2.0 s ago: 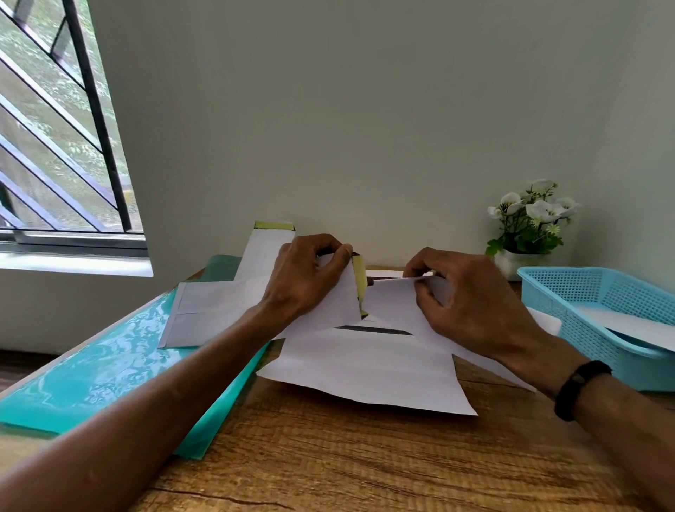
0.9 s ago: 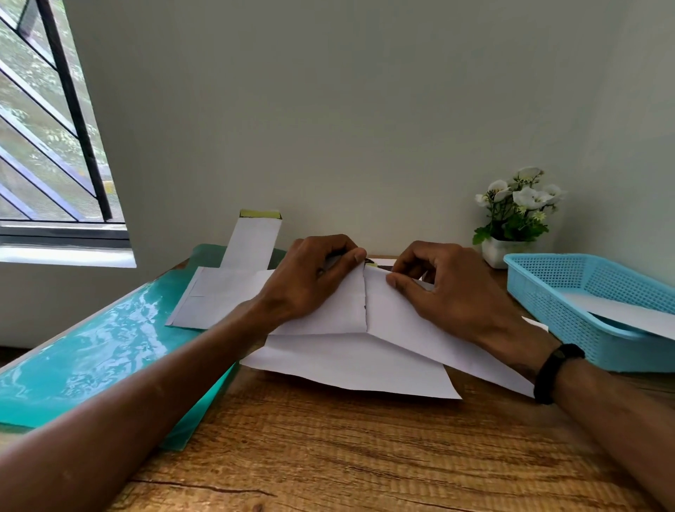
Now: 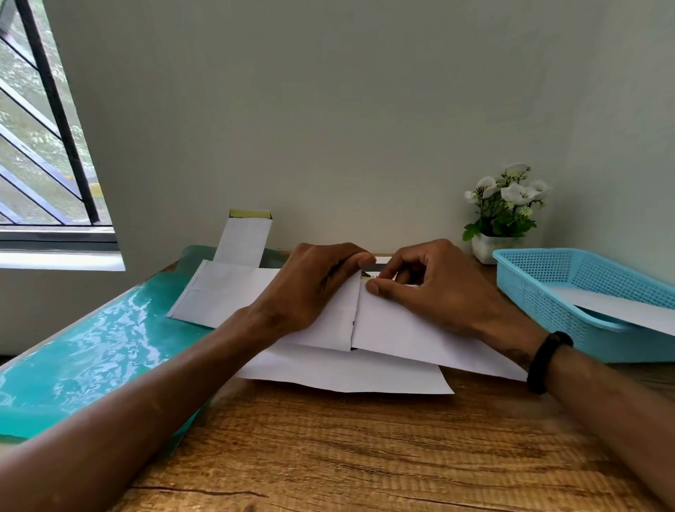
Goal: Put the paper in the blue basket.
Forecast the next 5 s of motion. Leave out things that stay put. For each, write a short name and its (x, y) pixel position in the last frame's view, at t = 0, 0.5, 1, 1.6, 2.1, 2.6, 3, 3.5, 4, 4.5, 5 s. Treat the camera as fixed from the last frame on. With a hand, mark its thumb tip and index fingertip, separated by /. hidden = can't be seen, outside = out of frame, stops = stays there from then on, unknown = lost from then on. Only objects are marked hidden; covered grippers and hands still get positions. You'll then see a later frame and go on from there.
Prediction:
folded white paper: (430, 327) (376, 269) (357, 262) (357, 273) (364, 250) (384, 266) (380, 274) hidden hidden hidden hidden
white envelope with yellow flap: (266, 301) (235, 272) (208, 262) (215, 278) (222, 229) (269, 262) (276, 260) (289, 267) stops
left hand: (364, 253)/(369, 259) (317, 205)/(326, 192) (298, 202)/(314, 191) (309, 213)/(326, 203) (328, 271)/(318, 177) (346, 298)/(350, 222) (352, 296)/(361, 217) (370, 300)/(382, 216) (380, 299)/(387, 214) (375, 298)/(372, 219) (368, 282)/(376, 227)
right hand: (370, 280)/(380, 275) (411, 235)/(430, 212) (418, 250)/(418, 235) (412, 254)/(414, 239) (418, 248)/(423, 236) (397, 253)/(408, 243) (377, 255)/(380, 253) (375, 262)/(383, 255) (378, 262)/(377, 254) (381, 257)/(396, 251) (393, 250)/(385, 246)

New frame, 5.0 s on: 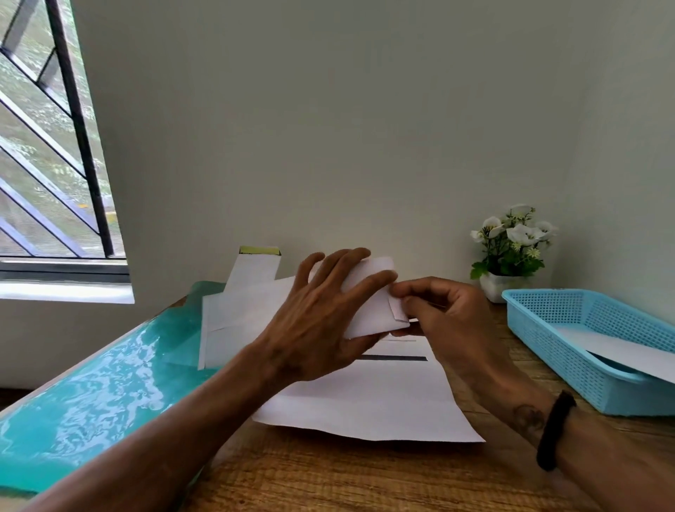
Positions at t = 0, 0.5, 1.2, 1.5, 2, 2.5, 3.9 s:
white envelope with yellow flap: (301, 312) (333, 278) (390, 414) (423, 432) (401, 356) (407, 363) (398, 368)
small roll of stamps: hidden hidden (486, 318) hidden hidden hidden (382, 299)
left hand: (380, 324)/(387, 269) (367, 264)/(364, 242) (375, 304)/(379, 322) (374, 313)/(373, 315) (319, 278)/(319, 287) (392, 376)/(390, 333) (390, 317)/(386, 275)
right hand: (404, 292)/(396, 289) (412, 264)/(415, 255) (394, 324)/(394, 322) (399, 322)/(403, 317) (401, 328)/(397, 308) (408, 323)/(412, 307) (397, 300)/(401, 283)

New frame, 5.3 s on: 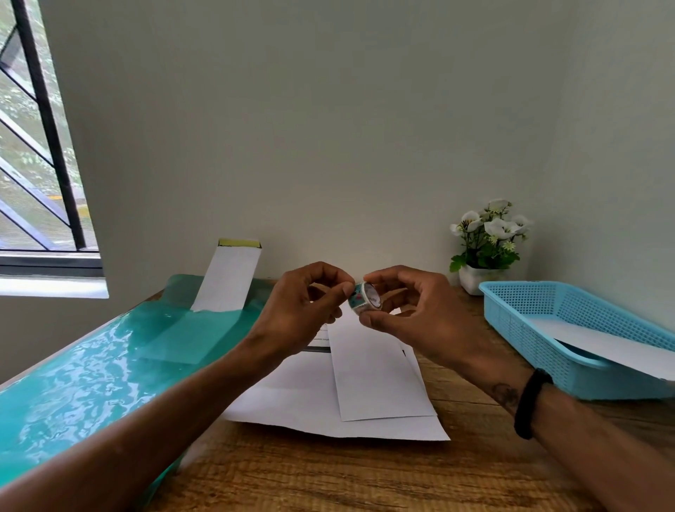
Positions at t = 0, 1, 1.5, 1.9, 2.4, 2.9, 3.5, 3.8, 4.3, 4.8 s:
white envelope with yellow flap: (372, 361) (372, 361) (372, 361) (372, 361) (358, 323) (367, 277) (366, 244) (350, 236) (351, 242) (359, 249)
small roll of stamps: (365, 297) (438, 318) hidden hidden hidden (435, 322) stops
small teal stamp: (355, 299) (349, 291) (366, 296) (374, 323) (385, 291) (389, 277) (385, 276) (383, 277) (375, 320) (376, 333)
left hand: (349, 284)/(350, 285) (348, 295)/(339, 274) (361, 297)/(354, 292) (345, 295)/(323, 280) (339, 301)/(343, 289) (359, 288)/(364, 288) (360, 304)/(354, 292) (355, 307)/(346, 292) (353, 305)/(348, 291) (369, 327)/(358, 300)
right hand: (360, 313)/(368, 275) (426, 322)/(440, 302) (374, 301)/(385, 291) (377, 323)/(388, 307) (389, 291)/(398, 277) (396, 275)/(407, 265) (392, 273)/(403, 262) (387, 273)/(398, 262) (376, 316)/(389, 300) (370, 324)/(385, 309)

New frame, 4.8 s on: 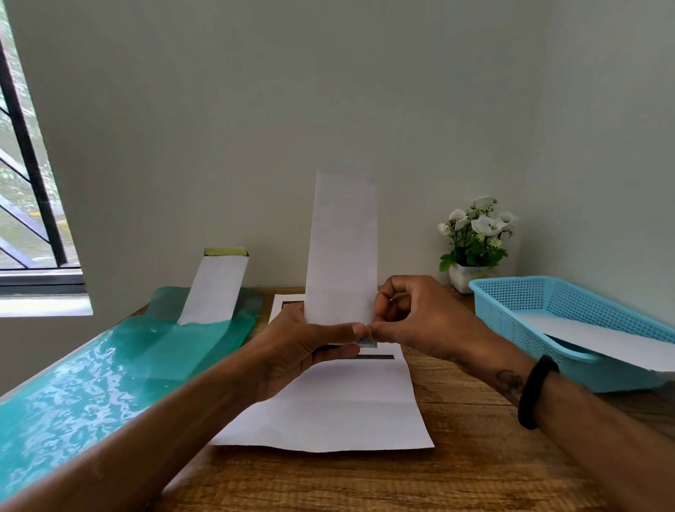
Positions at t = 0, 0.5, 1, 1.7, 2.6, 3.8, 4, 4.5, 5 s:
white envelope with yellow flap: (344, 253) (340, 259) (343, 263) (339, 260) (337, 251) (363, 276) (346, 280) (424, 223) (651, 308)
small teal stamp: (367, 338) (365, 332) (365, 334) (360, 336) (361, 330) (265, 292) (243, 274) (346, 156) hidden
left hand: (359, 333)/(347, 305) (356, 333)/(350, 306) (354, 334)/(350, 311) (354, 337)/(342, 308) (355, 327)/(345, 298) (280, 273)/(284, 269) (263, 254)/(255, 260) (365, 237)/(355, 236) outside
right hand: (360, 329)/(375, 314) (364, 325)/(375, 308) (368, 331)/(372, 309) (362, 330)/(370, 309) (365, 327)/(377, 300) (431, 251)/(439, 244) (419, 272)/(417, 266) (568, 259)/(566, 256) outside

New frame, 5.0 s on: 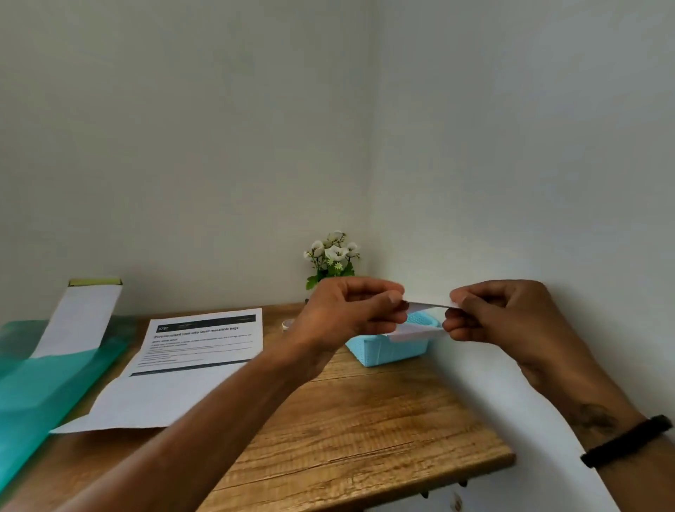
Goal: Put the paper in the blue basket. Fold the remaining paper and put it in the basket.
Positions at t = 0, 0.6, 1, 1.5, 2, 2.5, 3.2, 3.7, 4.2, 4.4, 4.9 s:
white envelope with yellow flap: (422, 305) (395, 318) (407, 323) (392, 321) (372, 319) stops
printed paper sheet: (188, 369) (188, 369) (188, 369) (188, 369) (190, 372) (198, 372) (218, 380) (203, 386) (198, 377) (204, 365) (205, 354)
left hand: (394, 300)/(399, 292) (387, 324)/(381, 307) (397, 351)/(397, 331) (360, 323)/(353, 315) (156, 330)/(143, 328) (158, 343)/(147, 317) (159, 339)/(163, 322) (138, 323)/(157, 323) (122, 311)/(144, 301) (159, 325)/(158, 319) (150, 328)/(162, 321)
right hand: (460, 297)/(453, 296) (438, 311)/(428, 300) (443, 339)/(427, 313) (399, 344)/(400, 312) (245, 358)/(254, 340) (242, 335)/(254, 314) (272, 310)/(276, 298) (280, 315)/(265, 310) (249, 329)/(259, 308) (255, 323)/(264, 304) (259, 319)/(264, 303)

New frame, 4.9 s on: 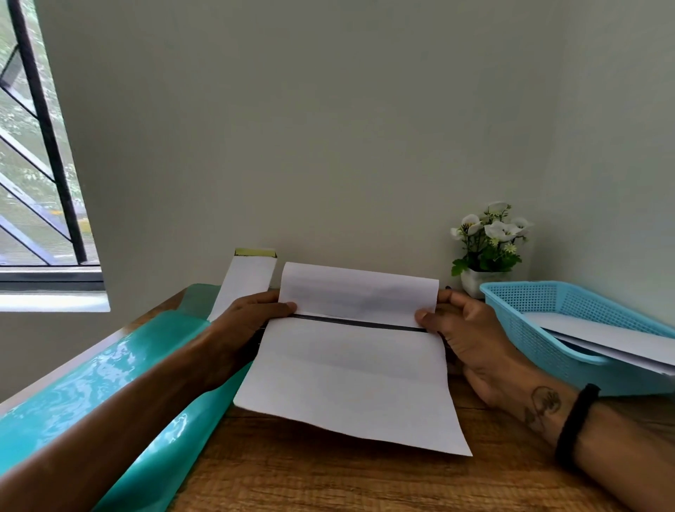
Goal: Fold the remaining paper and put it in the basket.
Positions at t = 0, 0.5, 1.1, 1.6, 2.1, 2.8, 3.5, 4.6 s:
printed paper sheet: (356, 348) (356, 338) (338, 338) (357, 328) (346, 326) (349, 334) (349, 350) (218, 404)
white envelope with yellow flap: (242, 286) (242, 286) (242, 286) (242, 286) (242, 286) (242, 286) (244, 291) (199, 206)
left hand: (294, 308)/(304, 300) (285, 285)/(291, 293) (289, 297)/(285, 269) (280, 271)/(307, 301) (301, 313)/(298, 286) (323, 314)/(306, 273) (250, 293)/(228, 287) (174, 205)/(172, 201)
right hand: (412, 311)/(419, 292) (430, 314)/(412, 307) (392, 353)/(388, 310) (412, 323)/(399, 309) (401, 302)/(392, 307) (384, 345)/(385, 322) (383, 345)/(390, 324) (257, 372)/(248, 355)

